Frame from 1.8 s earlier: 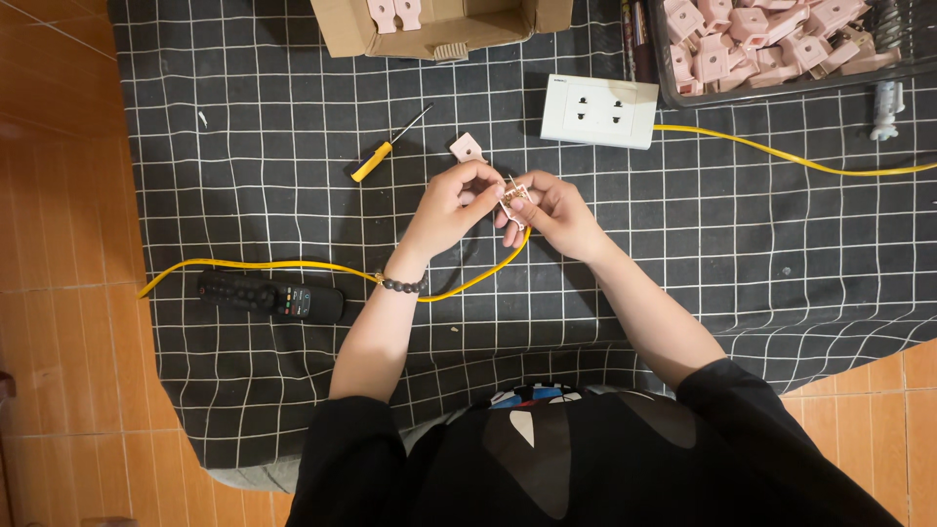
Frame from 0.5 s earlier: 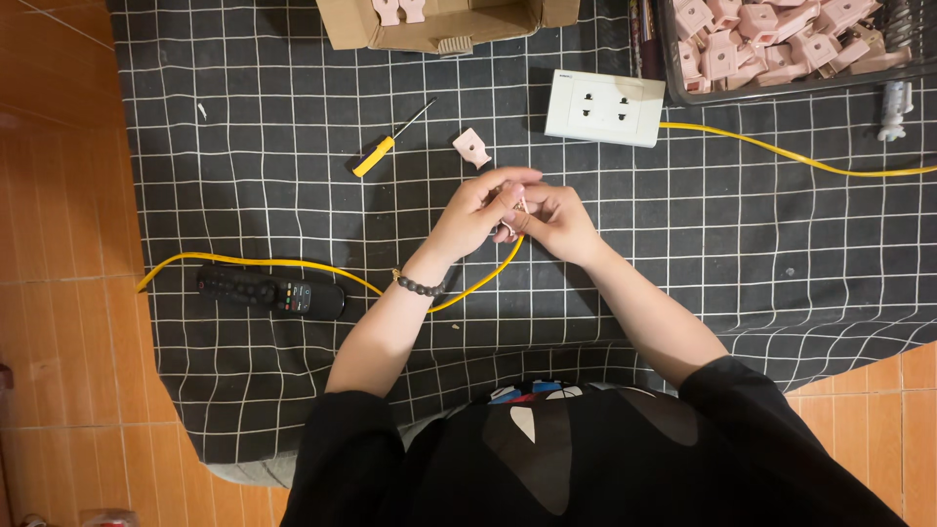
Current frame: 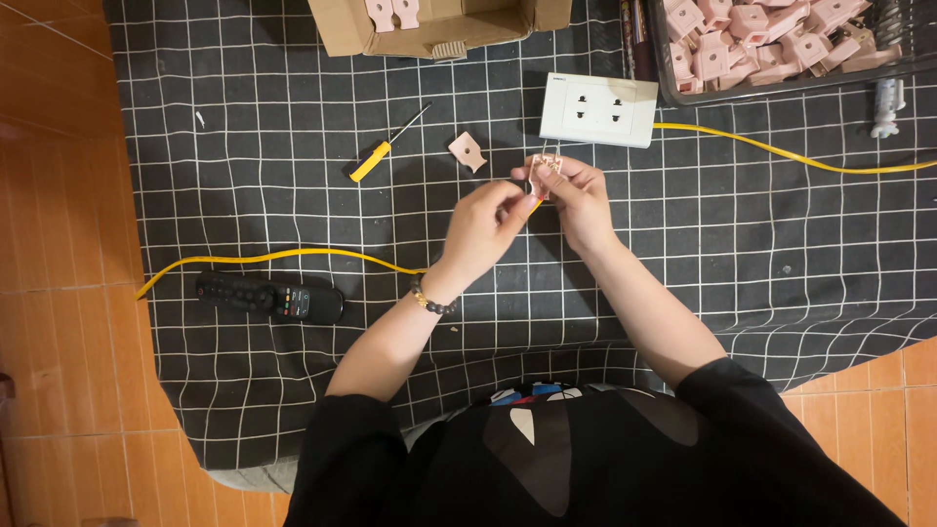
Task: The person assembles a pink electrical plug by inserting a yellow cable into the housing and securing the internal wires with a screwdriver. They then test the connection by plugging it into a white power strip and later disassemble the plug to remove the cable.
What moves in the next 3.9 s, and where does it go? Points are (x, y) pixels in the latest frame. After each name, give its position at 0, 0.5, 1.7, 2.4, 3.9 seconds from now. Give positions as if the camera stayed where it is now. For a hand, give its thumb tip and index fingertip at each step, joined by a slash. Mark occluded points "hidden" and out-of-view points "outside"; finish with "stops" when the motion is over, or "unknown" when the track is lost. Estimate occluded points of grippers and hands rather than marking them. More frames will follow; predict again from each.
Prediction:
pink plug cover: (467, 151) (467, 151) (467, 147) (524, 181) (528, 173)
left hand: (534, 198)/(522, 204) (533, 203)/(531, 202) (484, 164)/(477, 162) (520, 205)/(529, 180) (517, 198)/(537, 183)
right hand: (535, 163)/(524, 157) (526, 172)/(521, 158) (541, 162)/(529, 156) (520, 176)/(511, 170) (515, 191)/(511, 157)

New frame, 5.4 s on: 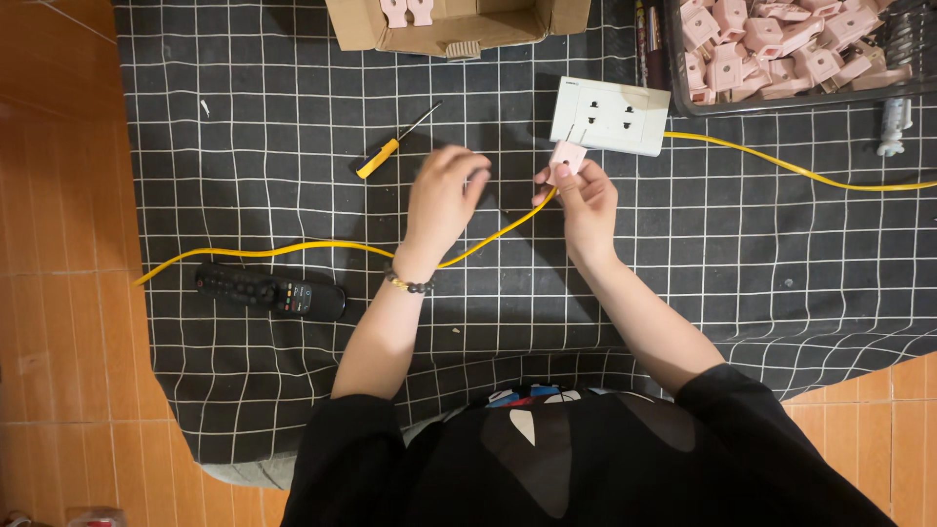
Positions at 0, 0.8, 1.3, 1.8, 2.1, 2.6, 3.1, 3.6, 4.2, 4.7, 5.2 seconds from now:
pink plug body with prongs: (567, 161) (546, 170) (543, 170) (528, 177) (524, 182) (523, 183) (569, 154) (586, 146) (560, 157) (539, 165) (530, 200)
pink plug cover: (567, 160) (546, 169) (543, 168) (528, 175) (522, 181) (521, 183) (569, 152) (586, 145) (560, 156) (539, 164) (528, 200)
yellow cable: (356, 246) (348, 250) (348, 252) (343, 257) (342, 261) (341, 258) (355, 239) (371, 235) (363, 238) (354, 252) (346, 258)
left hand: (483, 175)/(487, 167) (505, 213)/(505, 206) (492, 188)/(497, 180) (512, 184)/(513, 177) (519, 193)/(519, 188) (507, 182)/(508, 160) (467, 169)/(472, 161) (496, 183)/(491, 201) (461, 311)/(459, 314) (464, 319)/(455, 322) (527, 214)/(525, 176)
right hand: (560, 165)/(550, 161) (539, 175)/(534, 172) (535, 174)/(531, 172) (518, 186)/(519, 178) (508, 200)/(514, 180) (510, 199)/(514, 178) (565, 159)/(553, 157) (584, 152)/(574, 151) (555, 165)/(555, 168) (535, 177)/(530, 167) (512, 212)/(524, 191)

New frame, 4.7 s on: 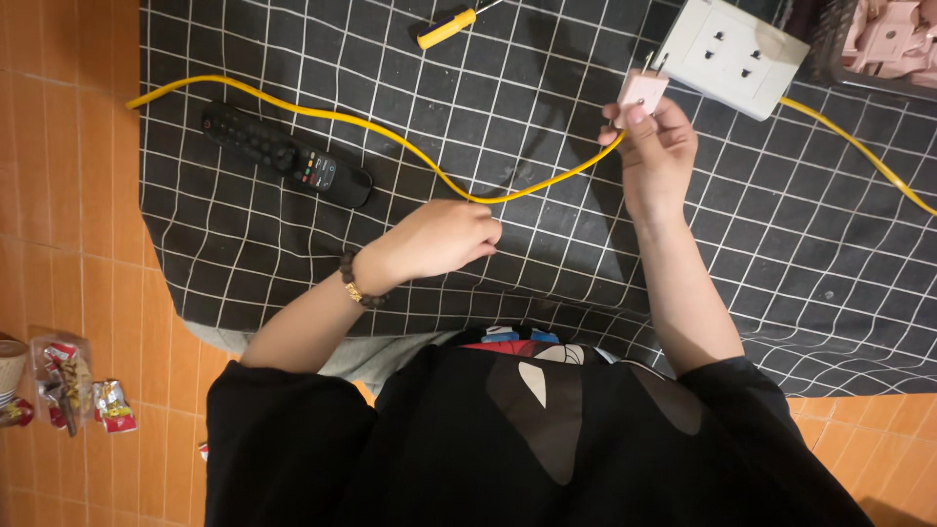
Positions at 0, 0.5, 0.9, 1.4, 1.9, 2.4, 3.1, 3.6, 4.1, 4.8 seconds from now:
pink plug body with prongs: (640, 95) (617, 134) (603, 198) (610, 111) (594, 116) (626, 97) (649, 85) stops
pink plug cover: (640, 94) (615, 133) (613, 123) (610, 111) (595, 114) (627, 95) (650, 83) stops
yellow cable: (395, 139) (386, 143) (385, 115) (390, 137) (378, 146) (404, 147) (395, 124) stops
yellow-handled screwdriver: (458, 22) (458, 22) (458, 22) (458, 22) (458, 22) (466, 34) (572, 29) (562, 81) (569, 97) (563, 98)
left hand: (491, 247)/(480, 248) (611, 149)/(629, 102) (593, 211)/(608, 209) (614, 119)/(621, 68) (567, 74)/(572, 46) (441, 61)/(453, 21) (572, 44)/(576, 15) (585, 82)/(576, 68) (587, 100)/(580, 86) (574, 107)/(580, 95)
right hand: (631, 108)/(628, 94) (587, 143)/(609, 122) (596, 182)/(605, 187) (588, 129)/(602, 103) (584, 124)/(579, 118) (614, 103)/(615, 99) (636, 91)/(632, 89) (631, 90)/(632, 80) (626, 93)/(630, 82) (633, 92)/(638, 86)

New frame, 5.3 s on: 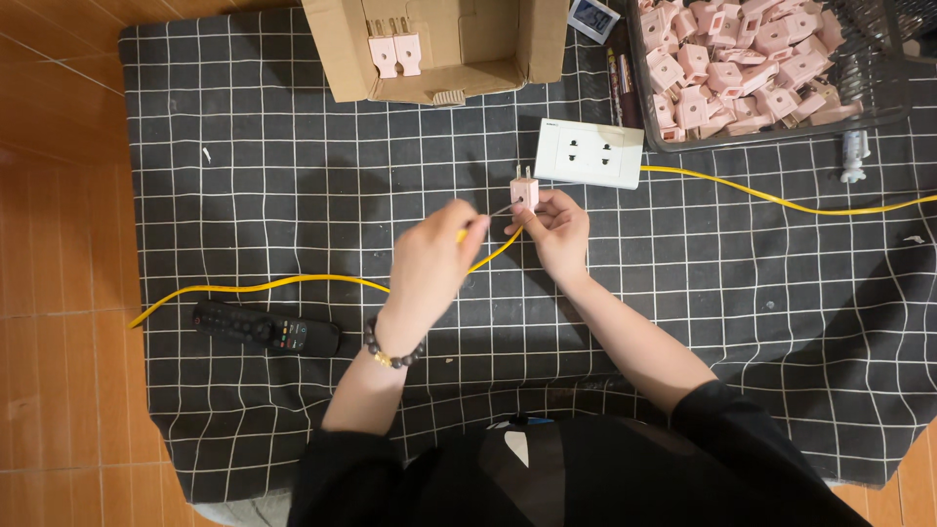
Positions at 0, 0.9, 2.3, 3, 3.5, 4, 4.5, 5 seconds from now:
pink plug body with prongs: (524, 195) (527, 189) (525, 189) (532, 190) (526, 189) (530, 186) (559, 189) (556, 182)
pink plug cover: (523, 195) (526, 189) (525, 188) (530, 189) (526, 187) (530, 185) (559, 189) (556, 182)
yellow cable: (343, 278) (339, 274) (340, 274) (340, 274) (341, 274) (354, 274) (356, 259) (360, 254)
yellow-handled screwdriver: (467, 230) (493, 209) (506, 204) (498, 202) (504, 204) (410, 144) (413, 212) (413, 212)
left hand: (483, 222)/(469, 226) (505, 210)/(504, 196) (517, 213)/(518, 200) (509, 207)/(524, 177) (512, 222)/(522, 201) (411, 157)/(427, 125) (549, 297)/(559, 270) (569, 195)/(562, 156)
right hand: (512, 206)/(519, 197) (514, 201)/(519, 194) (516, 201)/(520, 195) (517, 202)/(520, 195) (518, 203)/(519, 196) (522, 196)/(525, 187) (558, 182)/(555, 178) (567, 182)/(557, 186)

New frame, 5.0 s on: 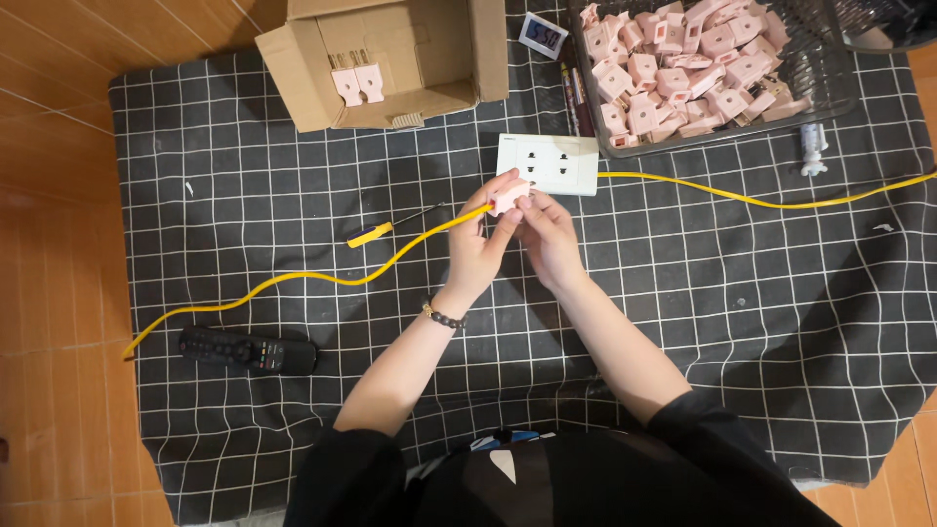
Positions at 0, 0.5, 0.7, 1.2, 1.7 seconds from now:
pink plug body with prongs: (509, 196) (491, 202) (485, 200) (493, 186) (502, 179)
pink plug cover: (509, 196) (491, 202) (485, 200) (493, 186) hidden
yellow cable: (319, 277) (316, 294) (316, 297) (314, 276) (318, 275)
white power strip: (548, 164) (546, 165) (536, 169) (514, 188) (516, 187)
left hand: (520, 209)/(510, 171) (491, 209)/(485, 179) (485, 206)/(483, 177) (506, 190)/(507, 163) (512, 184)/(517, 156)
right hand: (522, 195)/(514, 200) (580, 169)/(615, 157) (579, 164)/(610, 150) (554, 179)/(563, 162) (553, 181)/(559, 165)

